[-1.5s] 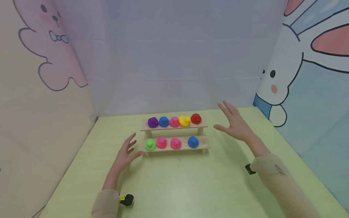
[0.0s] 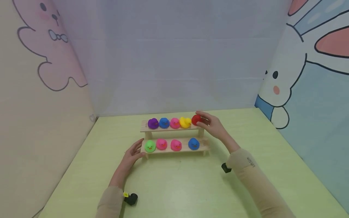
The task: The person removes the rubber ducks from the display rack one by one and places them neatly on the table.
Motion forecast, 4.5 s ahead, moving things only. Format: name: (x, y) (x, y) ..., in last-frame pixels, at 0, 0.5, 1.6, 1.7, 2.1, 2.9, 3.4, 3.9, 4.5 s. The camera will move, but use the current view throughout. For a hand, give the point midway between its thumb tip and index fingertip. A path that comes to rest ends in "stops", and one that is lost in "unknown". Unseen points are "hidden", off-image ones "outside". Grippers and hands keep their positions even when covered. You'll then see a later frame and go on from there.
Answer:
red rubber duck: (196, 120) (196, 120) (200, 115) (201, 114) (209, 113) (218, 125) (217, 131) stops
right hand: (195, 118) (195, 120) (199, 114) (200, 113) (208, 113) (217, 124) (215, 130) stops

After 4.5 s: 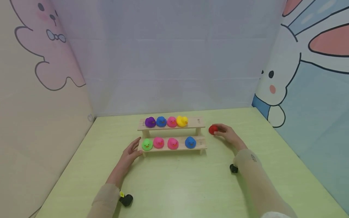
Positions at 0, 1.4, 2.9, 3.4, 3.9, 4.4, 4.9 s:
right hand: (213, 129) (213, 126) (186, 113) (184, 117) (184, 119) stops

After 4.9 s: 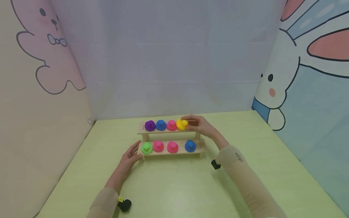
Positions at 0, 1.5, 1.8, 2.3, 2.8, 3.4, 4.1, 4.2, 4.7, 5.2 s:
yellow rubber duck: (182, 125) (185, 123) (185, 123) (194, 122) (206, 118) (216, 121) (223, 126) (223, 127) (226, 131) (225, 133)
right hand: (183, 124) (184, 123) (184, 122) (193, 120) (205, 118) (215, 119) (222, 124) (223, 125) (225, 130) (224, 131)

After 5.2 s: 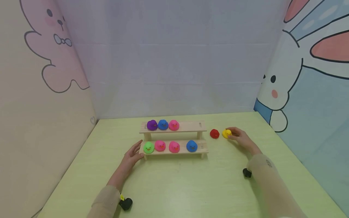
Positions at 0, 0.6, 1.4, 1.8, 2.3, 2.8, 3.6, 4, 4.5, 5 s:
right hand: (226, 132) (226, 132) (226, 132) (226, 132) (225, 125) (210, 112) (182, 114) (175, 116) (173, 118) (172, 123)

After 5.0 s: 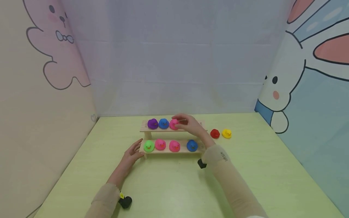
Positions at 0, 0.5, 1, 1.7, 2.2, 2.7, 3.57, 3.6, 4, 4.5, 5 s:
pink rubber duck: (174, 124) (174, 125) (174, 124) (175, 124) (180, 120) (193, 115) (211, 117) (212, 117) (225, 119) (235, 123) (240, 130)
right hand: (173, 122) (172, 123) (173, 123) (173, 123) (178, 119) (192, 114) (210, 115) (211, 115) (224, 117) (234, 121) (239, 129)

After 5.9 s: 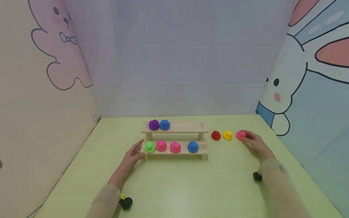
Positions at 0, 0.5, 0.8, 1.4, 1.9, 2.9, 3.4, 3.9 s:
right hand: (241, 134) (241, 133) (241, 133) (241, 134) (239, 130) (199, 106) (179, 107) (166, 113)

